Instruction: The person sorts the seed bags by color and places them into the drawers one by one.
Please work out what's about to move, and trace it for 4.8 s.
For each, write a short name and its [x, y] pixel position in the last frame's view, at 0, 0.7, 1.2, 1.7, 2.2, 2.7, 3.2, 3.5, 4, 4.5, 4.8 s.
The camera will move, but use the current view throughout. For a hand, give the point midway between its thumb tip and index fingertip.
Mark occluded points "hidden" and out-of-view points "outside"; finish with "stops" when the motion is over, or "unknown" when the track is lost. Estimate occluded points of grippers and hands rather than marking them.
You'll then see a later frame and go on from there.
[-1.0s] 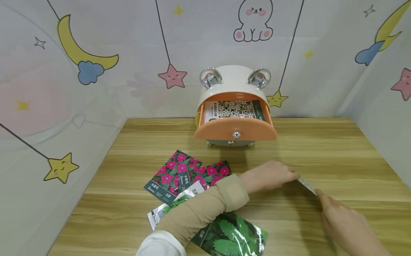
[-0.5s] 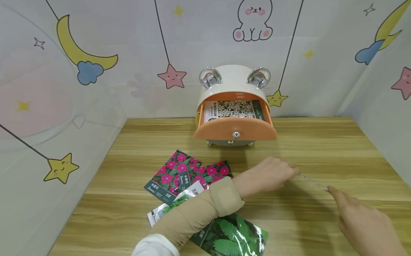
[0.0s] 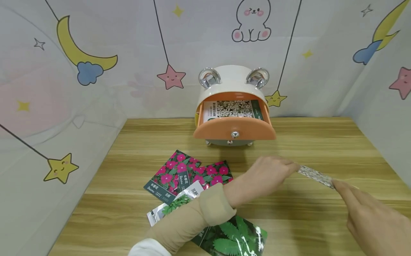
white-flower seed bag: [315, 176] [314, 170] [310, 167] [295, 153] [267, 132] [248, 121] [239, 114] [237, 112] [236, 113] [233, 111] [233, 110]
left hand: [287, 169] [282, 169] [284, 174] [267, 164] [241, 144] [225, 130] [216, 119] [213, 116] [212, 113] [206, 110] [205, 110]
right hand: [338, 197] [343, 185] [347, 183] unknown

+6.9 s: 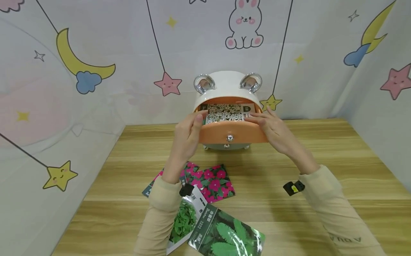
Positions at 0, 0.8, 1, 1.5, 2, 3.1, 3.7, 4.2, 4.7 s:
orange drawer: [230, 132] [230, 132] [230, 132] [230, 132] [230, 132] [230, 130] [229, 122] [229, 114] [229, 111]
left hand: [201, 115] [198, 132] [197, 133] [198, 134] [213, 140] [232, 138] [229, 129] [228, 121] [228, 116]
right hand: [247, 119] [253, 129] [252, 132] [260, 121] [263, 110] [259, 109] [259, 110] stops

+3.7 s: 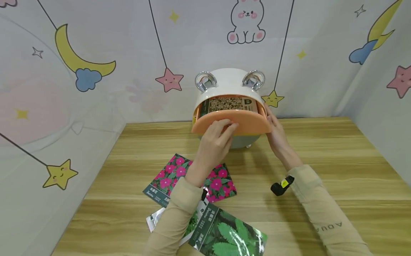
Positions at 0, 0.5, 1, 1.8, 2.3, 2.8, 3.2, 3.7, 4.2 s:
orange drawer: [231, 121] [230, 113] [231, 109] stops
yellow drawer: [198, 136] [198, 136] [198, 136] [198, 136] [198, 136] [198, 136] [198, 136] [198, 136] [232, 127]
left hand: [231, 128] [229, 119] [230, 115] [230, 112] [228, 112] [227, 111] [222, 117] [227, 130] [226, 129]

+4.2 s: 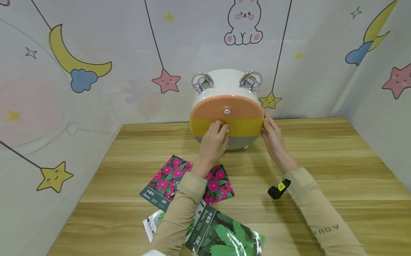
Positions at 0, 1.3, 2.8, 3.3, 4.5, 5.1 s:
yellow drawer: [229, 128] [229, 131] [229, 139] [229, 142] [230, 143] [232, 146]
left hand: [224, 131] [223, 134] [225, 148] [224, 152] [228, 155] [229, 161]

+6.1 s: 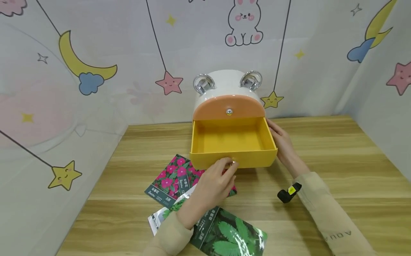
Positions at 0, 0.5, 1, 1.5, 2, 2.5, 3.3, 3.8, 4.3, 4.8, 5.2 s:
dark green fern-leaf seed bag: [229, 233] [229, 233] [229, 233] [229, 233] [229, 233] [229, 235] [229, 236] [231, 236] [232, 227] [235, 221] [239, 212]
left hand: [233, 169] [231, 188] [231, 202] [223, 209] [221, 214] [221, 236] [221, 240] [222, 243] [223, 229] [217, 222] [216, 215]
right hand: [263, 122] [284, 128] [285, 149] [273, 181] [252, 210] [236, 244] [231, 249] [236, 253] [239, 249] [246, 246] [255, 240]

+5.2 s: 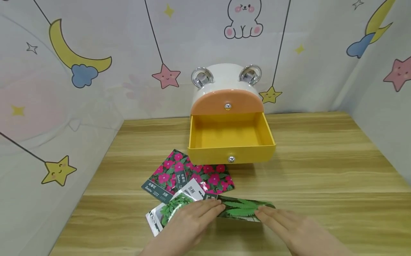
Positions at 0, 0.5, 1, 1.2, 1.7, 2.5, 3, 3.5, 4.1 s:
dark green fern-leaf seed bag: [238, 208] [240, 199] [240, 188] [239, 180] [235, 149] [229, 132] stops
left hand: [214, 211] [208, 202] [207, 193] [204, 186] [201, 156] [206, 136] [209, 135] [211, 133] [214, 135]
right hand: [253, 235] [263, 224] [273, 196] [273, 189] [268, 152] [253, 129] [250, 129] [249, 131] [245, 133]

